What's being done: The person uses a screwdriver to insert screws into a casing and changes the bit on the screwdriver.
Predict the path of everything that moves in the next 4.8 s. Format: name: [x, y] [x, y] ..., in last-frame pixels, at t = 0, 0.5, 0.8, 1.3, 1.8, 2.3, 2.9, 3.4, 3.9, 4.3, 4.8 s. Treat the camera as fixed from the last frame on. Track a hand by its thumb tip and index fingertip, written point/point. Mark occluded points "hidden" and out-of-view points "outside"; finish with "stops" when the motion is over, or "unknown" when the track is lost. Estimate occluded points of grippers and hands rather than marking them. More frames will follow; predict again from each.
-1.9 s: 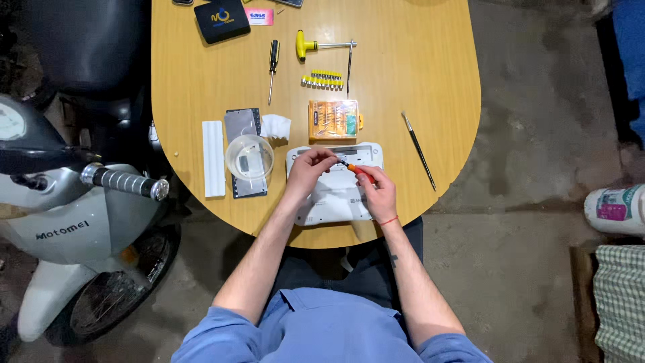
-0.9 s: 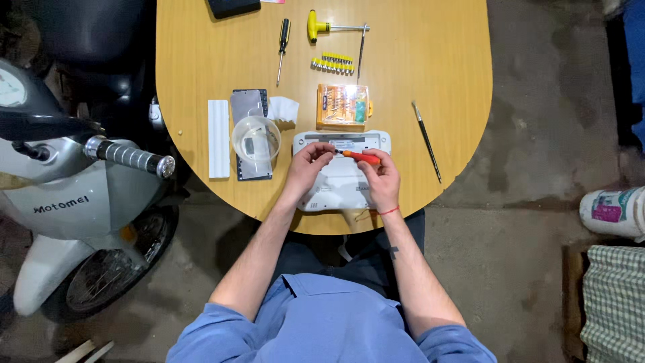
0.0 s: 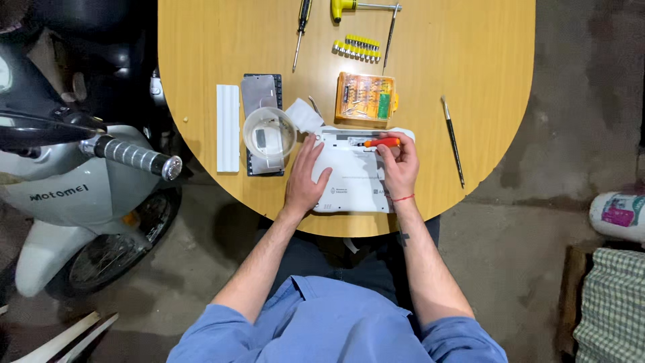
red-orange screwdriver: [379, 142] [382, 143] [382, 143] [385, 146] [384, 147] [384, 147] [382, 146] [383, 145] [388, 152] [389, 157] [390, 158]
metal tweezers: [314, 107] [314, 107] [314, 107] [320, 113] [324, 117] [322, 105] [321, 102] [332, 141] [351, 153] [352, 148] [340, 154]
white tissue: [303, 115] [303, 115] [303, 115] [311, 119] [316, 122] [313, 118] [325, 93] stops
left hand: [331, 167]/[324, 142] [330, 167]/[325, 145] [329, 167]/[325, 144] [322, 116]/[329, 113] [317, 103]/[314, 107] [314, 93]/[311, 98] [318, 97]/[321, 95] [331, 149]/[341, 129] [345, 147]/[351, 142] [347, 150]/[348, 142] [354, 153]/[346, 128]
right hand: [381, 144]/[391, 132] [384, 144]/[396, 130] [385, 144]/[396, 131] [388, 148]/[400, 135] [387, 149]/[398, 136] [388, 148]/[399, 135] [386, 148]/[397, 135] [387, 146]/[397, 135] [393, 154]/[403, 142] [395, 158]/[404, 147] [395, 158]/[405, 148]

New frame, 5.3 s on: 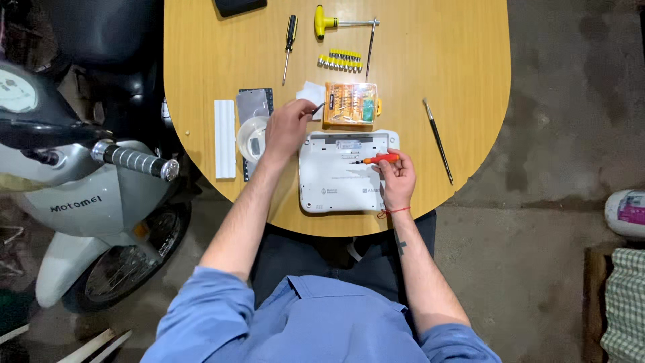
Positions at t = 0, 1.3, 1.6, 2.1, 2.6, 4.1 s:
red-orange screwdriver: [378, 159] [372, 137] [359, 134] [355, 135] [346, 133] [348, 133]
left hand: [311, 114]/[316, 109] [327, 169]/[310, 141] [322, 170]/[307, 142] [323, 170]/[310, 143] [323, 170]/[313, 145] [323, 170]/[315, 147]
right hand: [382, 159]/[391, 148] [374, 139]/[383, 123] [361, 136]/[373, 115] [355, 138]/[364, 117] [339, 138]/[341, 123] [345, 132]/[344, 120]

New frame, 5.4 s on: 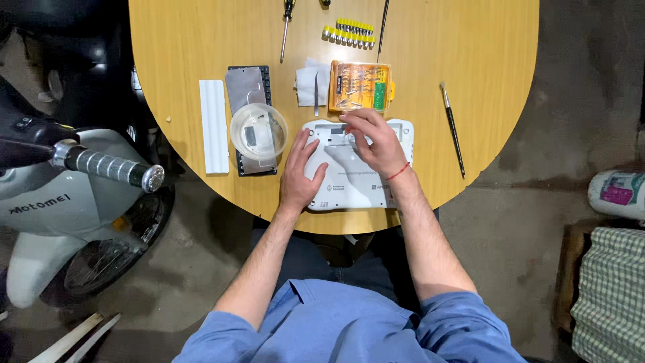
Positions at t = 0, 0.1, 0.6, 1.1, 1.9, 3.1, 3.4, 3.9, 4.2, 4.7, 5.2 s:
red-orange screwdriver: [351, 127] [351, 128] [355, 127] [358, 129] [353, 128] [359, 126] [359, 125] [360, 125] [360, 126] [356, 130] [378, 132]
left hand: [327, 163]/[319, 139] [327, 164]/[319, 140] [327, 163]/[319, 140] [327, 164]/[319, 140] [327, 163]/[319, 140] [327, 164]/[322, 144] [327, 163]/[323, 144] [327, 163]/[323, 144] [327, 163]/[323, 145] [326, 163]/[322, 145] [325, 143]/[332, 128]
right hand: [352, 126]/[341, 117] [355, 128]/[339, 121] [357, 129]/[347, 115] [349, 135]/[350, 133] [352, 126]/[348, 121] [365, 126]/[361, 113] [365, 125]/[362, 112] [368, 125]/[365, 111] [367, 125]/[365, 112] [357, 127]/[357, 120] [380, 134]/[396, 127]

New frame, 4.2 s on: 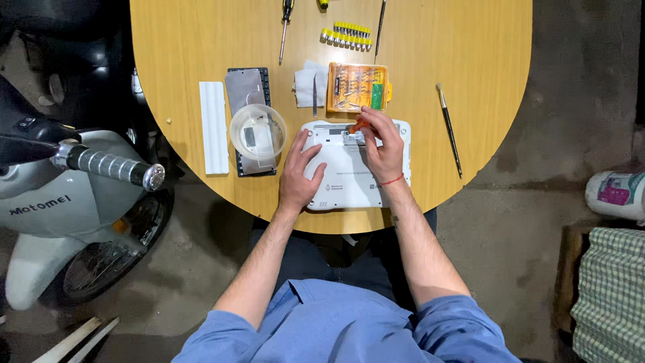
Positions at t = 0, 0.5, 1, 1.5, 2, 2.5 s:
red-orange screwdriver: [358, 126] [354, 129] [375, 132] [381, 138] stops
metal tweezers: [314, 94] [314, 94] [314, 94] [317, 104] [320, 113] [318, 98]
white tissue: [310, 85] [310, 85] [310, 85] [309, 83] [310, 108] [307, 105]
left hand: [326, 163]/[321, 145] [325, 163]/[321, 145] [324, 143]/[330, 128] [310, 104]/[306, 106] [309, 120]/[317, 119] [314, 112]/[311, 110]
right hand: [365, 125]/[362, 112] [355, 127]/[355, 120] [378, 134]/[394, 127] [382, 140]/[400, 132] [381, 139]/[395, 131] [379, 138]/[391, 132]

